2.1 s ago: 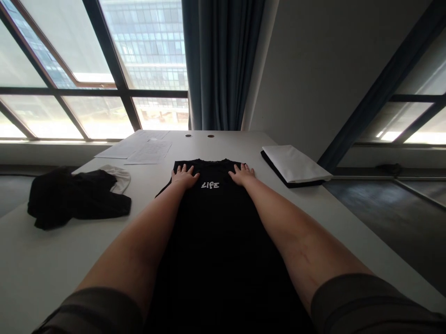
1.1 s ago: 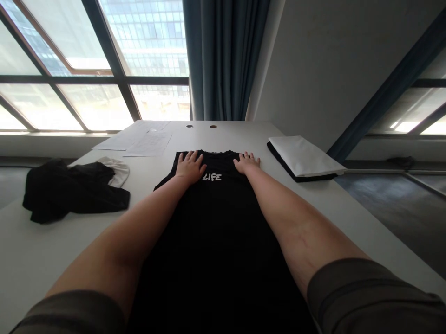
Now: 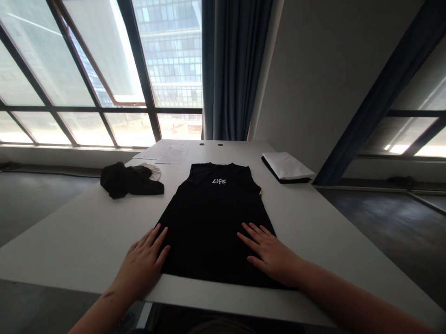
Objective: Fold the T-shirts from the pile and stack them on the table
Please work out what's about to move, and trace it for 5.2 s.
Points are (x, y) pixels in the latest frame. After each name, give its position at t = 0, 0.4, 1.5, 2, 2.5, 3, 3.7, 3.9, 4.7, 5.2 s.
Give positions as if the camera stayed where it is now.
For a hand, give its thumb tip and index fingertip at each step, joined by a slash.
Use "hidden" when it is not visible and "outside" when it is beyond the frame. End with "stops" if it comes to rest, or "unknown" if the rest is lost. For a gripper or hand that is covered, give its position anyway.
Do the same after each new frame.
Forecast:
black T-shirt with white and yellow print: (219, 213) (219, 213) (206, 221) (228, 217) (228, 215) (228, 215) (232, 212) (233, 212) (238, 204) (224, 208)
left hand: (164, 247)/(166, 229) (147, 247)/(147, 250) (147, 247)/(143, 257) (199, 270)/(199, 263) (200, 265)/(215, 240) (215, 213)/(216, 203) (219, 168)/(212, 164) (221, 168)/(215, 163) (274, 251)/(282, 251) (231, 256)/(232, 254)
right hand: (245, 259)/(236, 234) (229, 227)/(228, 225) (192, 166)/(190, 165) (220, 165)/(221, 163) (210, 173)/(213, 168) (247, 175)/(248, 172) (248, 174)/(247, 169) (249, 171)/(247, 166) (250, 168)/(246, 167) (228, 164)/(227, 161)

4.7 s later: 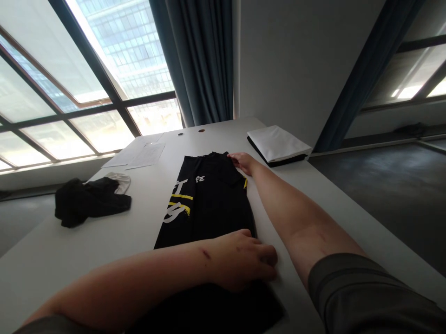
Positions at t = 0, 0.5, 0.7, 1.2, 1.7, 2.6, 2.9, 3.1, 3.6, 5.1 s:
black T-shirt with white and yellow print: (210, 213) (194, 221) (193, 222) (194, 226) (189, 229) (192, 223) (195, 218) (193, 222) (193, 222) (203, 206)
left hand: (255, 280)/(267, 279) (193, 305)/(193, 304) outside/(185, 310) (157, 305)/(179, 297) (134, 297)/(157, 274) (159, 248)/(154, 251) (163, 243)/(161, 238) (164, 237)/(167, 227) (166, 247)/(175, 227) (179, 160)/(179, 153)
right hand: (231, 156)/(226, 156) (203, 157)/(202, 152) (197, 172)/(199, 164) (206, 198)/(197, 189) (219, 283)/(195, 269) (213, 229)/(220, 233) (218, 228)/(220, 224) (219, 229)/(215, 217) (213, 255)/(209, 227) (205, 155)/(206, 151)

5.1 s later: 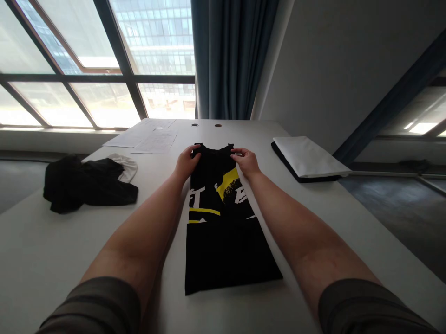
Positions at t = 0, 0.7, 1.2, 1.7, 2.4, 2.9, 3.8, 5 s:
black T-shirt with white and yellow print: (220, 213) (225, 224) (225, 224) (225, 224) (221, 223) (224, 271) (218, 292) (218, 298)
left hand: (199, 155)/(200, 147) (209, 189)/(213, 180) (208, 191)/(204, 178) (197, 188)/(195, 174) (188, 281)/(197, 278) outside (262, 258)/(258, 259) (239, 235)/(235, 211)
right hand: (231, 156)/(232, 150) (240, 182)/(229, 178) (230, 189)/(229, 174) (240, 188)/(240, 171) (275, 282)/(263, 278) outside (261, 219)/(256, 215) (248, 236)/(243, 211)

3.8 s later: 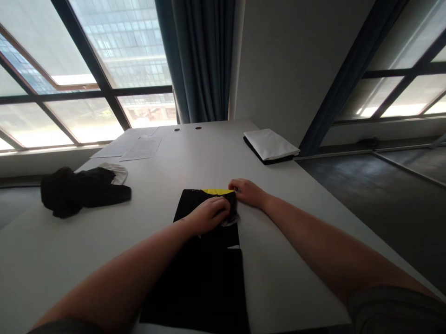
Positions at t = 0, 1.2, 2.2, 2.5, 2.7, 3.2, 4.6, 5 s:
black T-shirt with white and yellow print: (206, 250) (205, 252) (204, 250) (204, 251) (205, 254) (214, 244) (217, 245) (209, 243)
left hand: (229, 213)/(228, 216) (217, 207)/(213, 191) (158, 308)/(176, 293) (146, 296)/(171, 284) (146, 305)/(167, 296) (179, 224)/(181, 223) (217, 217)/(216, 206) (204, 209)/(203, 212)
right hand: (233, 193)/(230, 191) (223, 206)/(219, 190) (235, 321)/(212, 306) (237, 310)/(210, 294) (245, 319)/(220, 306) (235, 214)/(236, 216) (228, 213)/(233, 208) (229, 222)/(228, 192)

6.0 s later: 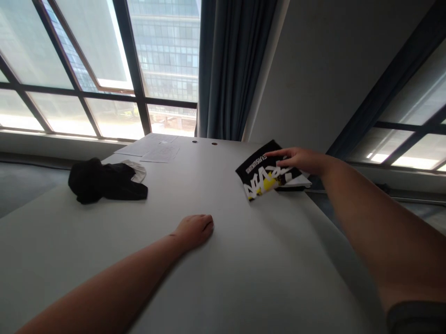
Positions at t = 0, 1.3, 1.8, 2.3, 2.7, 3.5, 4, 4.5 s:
black T-shirt with white and yellow print: (263, 171) (282, 172) stops
black Nike T-shirt: (104, 181) (104, 181) (104, 181) (108, 180) (208, 204) (188, 236) (206, 231) (198, 244)
left hand: (212, 223)/(209, 229) (212, 224)/(211, 228) (161, 190)/(158, 184) (144, 182)/(140, 179) (202, 232)/(205, 230) (162, 194)/(161, 191) (185, 209)/(185, 199) (193, 231)/(180, 236)
right hand: (276, 165)/(268, 156) (282, 183)/(282, 185) (268, 189)/(267, 189) (249, 194)/(247, 195) (234, 202)/(230, 199) (222, 252)/(204, 233) (246, 230)/(237, 217) (224, 243)/(229, 231)

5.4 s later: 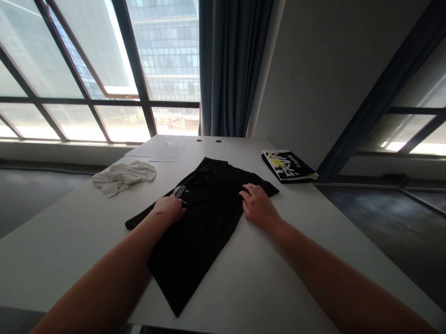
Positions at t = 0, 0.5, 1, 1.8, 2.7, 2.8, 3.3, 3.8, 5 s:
black Nike T-shirt: (202, 212) (214, 212) (228, 216) (228, 216) (228, 216) (228, 216) (222, 223) stops
left hand: (186, 208)/(181, 206) (175, 207)/(174, 203) (193, 210)/(199, 200) (164, 274)/(175, 248) (201, 184)/(198, 178) (200, 184)/(198, 178) (202, 185)/(202, 180) (201, 183)/(196, 176) (201, 184)/(198, 177)
right hand: (242, 203)/(237, 195) (243, 208)/(240, 199) (238, 212)/(235, 199) (242, 230)/(234, 213) (242, 184)/(241, 179) (242, 184)/(240, 178) (236, 187)/(233, 178) (234, 186)/(235, 176) (236, 172)/(242, 167)

